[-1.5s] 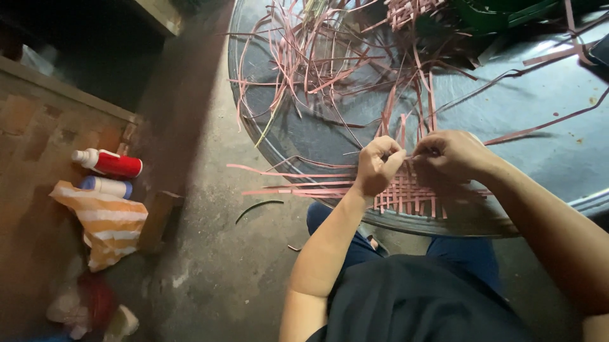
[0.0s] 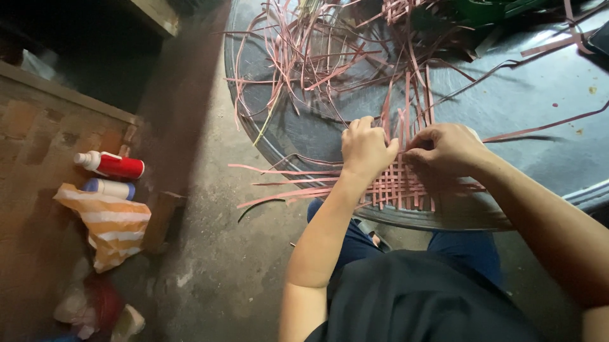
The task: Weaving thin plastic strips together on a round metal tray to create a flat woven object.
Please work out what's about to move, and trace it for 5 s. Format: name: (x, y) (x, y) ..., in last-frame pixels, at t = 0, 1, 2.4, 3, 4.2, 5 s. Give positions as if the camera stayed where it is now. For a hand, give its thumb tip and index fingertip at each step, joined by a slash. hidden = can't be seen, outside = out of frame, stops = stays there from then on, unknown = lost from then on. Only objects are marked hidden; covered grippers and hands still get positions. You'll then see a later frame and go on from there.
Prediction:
long pink plastic strip: (509, 135) (509, 135) (505, 134) (485, 146) (478, 149) (476, 147)
left hand: (393, 142)/(383, 145) (394, 151)/(392, 145) (399, 165)/(397, 149) (403, 164)/(393, 158) (403, 165)/(394, 157) (402, 164)/(396, 155)
right hand: (409, 152)/(408, 151) (409, 153)/(409, 151) (410, 150)/(408, 147) (477, 145)/(476, 145) (474, 147)/(478, 145) (469, 149)/(463, 146)

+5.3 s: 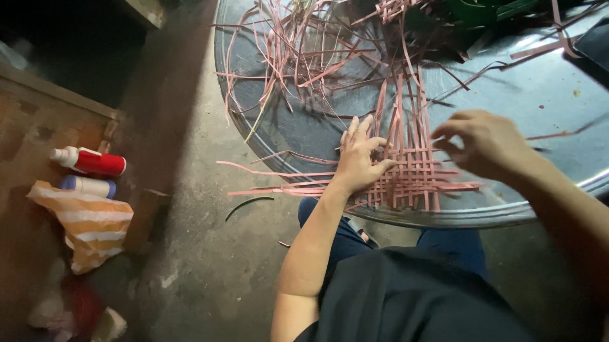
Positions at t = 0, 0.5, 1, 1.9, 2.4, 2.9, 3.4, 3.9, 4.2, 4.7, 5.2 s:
long pink plastic strip: (533, 139) (499, 142) (501, 135) (502, 133) (502, 130) (501, 137) (500, 139) (498, 140) (497, 141) (459, 145) (469, 147)
left hand: (395, 162)/(388, 152) (380, 161)/(383, 147) (379, 159)/(378, 150) (376, 159)/(380, 149) (379, 157)/(383, 146) (378, 163)/(382, 146) (381, 154)/(376, 153) (379, 154)/(375, 153) (375, 152)/(373, 150) (383, 157)/(379, 159) (384, 159)/(378, 158)
right hand: (433, 146)/(430, 142) (388, 156)/(387, 154) (389, 154)/(390, 152) (392, 155)/(391, 152) (392, 154)/(392, 154) (391, 153)/(386, 151) (391, 155)/(387, 149) (391, 167)/(388, 139) (390, 168)/(380, 136) (444, 129)/(445, 123) (468, 149)/(461, 143)

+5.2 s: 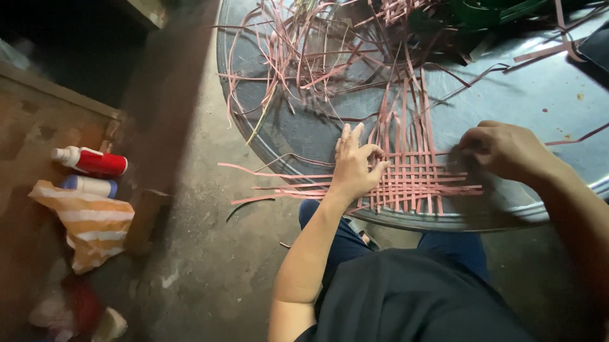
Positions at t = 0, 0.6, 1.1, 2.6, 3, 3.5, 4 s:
long pink plastic strip: (471, 151) (479, 153) (476, 148) (489, 149) (492, 149) (485, 149) (487, 148)
pink woven strip mat: (405, 182) (406, 183) (406, 183) (393, 180) stops
left hand: (386, 163)/(380, 161) (383, 161)/(377, 160) (377, 156)/(374, 161) (383, 134)/(382, 131) (384, 120)/(381, 113) (384, 137)/(382, 135) (377, 158)/(374, 153)
right hand: (470, 153)/(464, 147) (471, 152)/(474, 152) (470, 150)/(469, 146) (396, 159)/(386, 152) stops

